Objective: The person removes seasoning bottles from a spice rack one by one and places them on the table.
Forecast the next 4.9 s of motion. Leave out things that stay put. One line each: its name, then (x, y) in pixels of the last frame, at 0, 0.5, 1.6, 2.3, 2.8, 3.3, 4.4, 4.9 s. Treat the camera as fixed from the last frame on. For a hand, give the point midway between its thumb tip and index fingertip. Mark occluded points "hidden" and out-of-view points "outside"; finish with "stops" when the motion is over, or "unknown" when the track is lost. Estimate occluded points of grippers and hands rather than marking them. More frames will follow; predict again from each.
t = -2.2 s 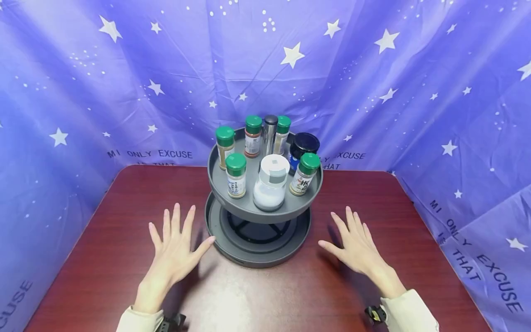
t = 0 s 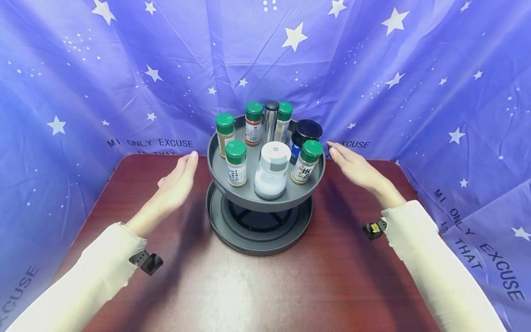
left hand: (199, 152) (201, 132) (218, 128) (221, 132) stops
right hand: (337, 145) (328, 129) (314, 135) (315, 135) (314, 136) (314, 113) (284, 109) (279, 115)

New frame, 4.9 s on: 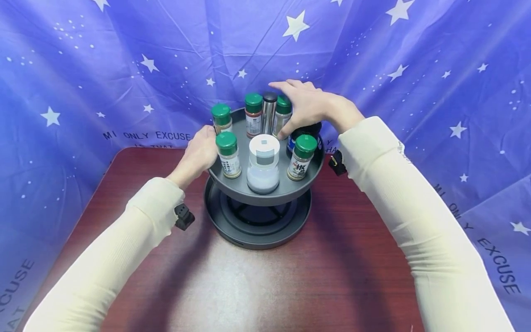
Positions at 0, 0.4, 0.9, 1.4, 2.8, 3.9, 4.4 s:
green-capped seasoning bottle: (281, 115) (279, 122) (281, 125) (285, 115) (328, 113) (340, 145) (335, 154)
right hand: (279, 108) (280, 121) (287, 118) (290, 106) (332, 104) (347, 142) (343, 151)

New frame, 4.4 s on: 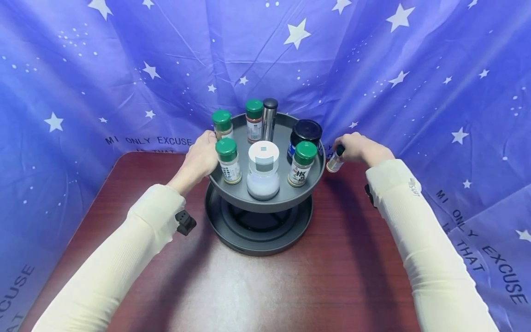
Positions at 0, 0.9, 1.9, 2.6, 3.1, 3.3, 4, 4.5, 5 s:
green-capped seasoning bottle: (336, 159) (330, 173) (329, 177) stops
right hand: (344, 156) (339, 170) (338, 172) (339, 163) (346, 155) (350, 151) (361, 121) (340, 114) (322, 119)

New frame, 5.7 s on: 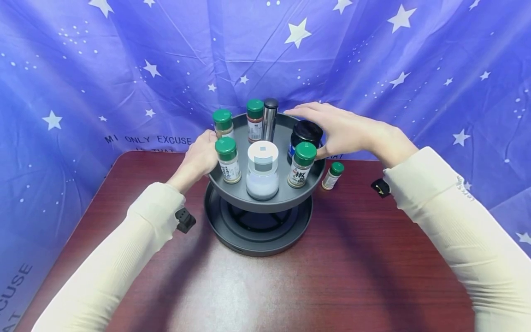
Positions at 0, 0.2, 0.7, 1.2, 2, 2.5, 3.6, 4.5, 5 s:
dark jar with blue label and black lid: (304, 139) (304, 139) (304, 140) (303, 141) (304, 140) (310, 133) (335, 112) (365, 114) (371, 121)
right hand: (307, 134) (305, 136) (306, 144) (310, 145) (310, 147) (316, 133) (338, 112) (369, 113) (374, 119)

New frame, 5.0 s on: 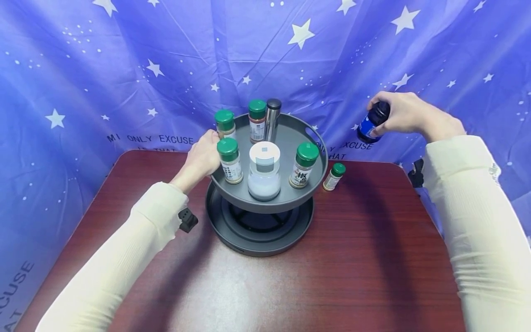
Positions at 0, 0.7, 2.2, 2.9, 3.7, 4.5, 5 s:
dark jar with blue label and black lid: (373, 123) (372, 140) (362, 162) (356, 173) (350, 179) stops
right hand: (377, 120) (375, 140) (364, 160) (360, 171) (355, 177) (353, 176) (352, 173)

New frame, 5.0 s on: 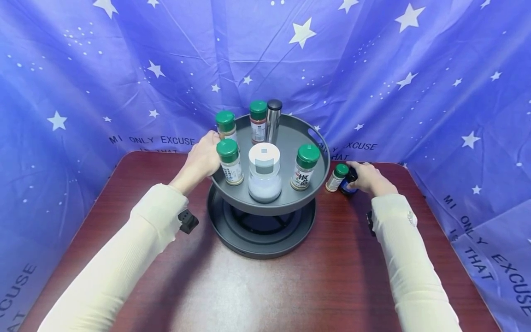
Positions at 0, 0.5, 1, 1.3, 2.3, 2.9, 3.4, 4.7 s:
right hand: (355, 174) (369, 172) (369, 165) (373, 157) (369, 136) (356, 136) (332, 144) (291, 172)

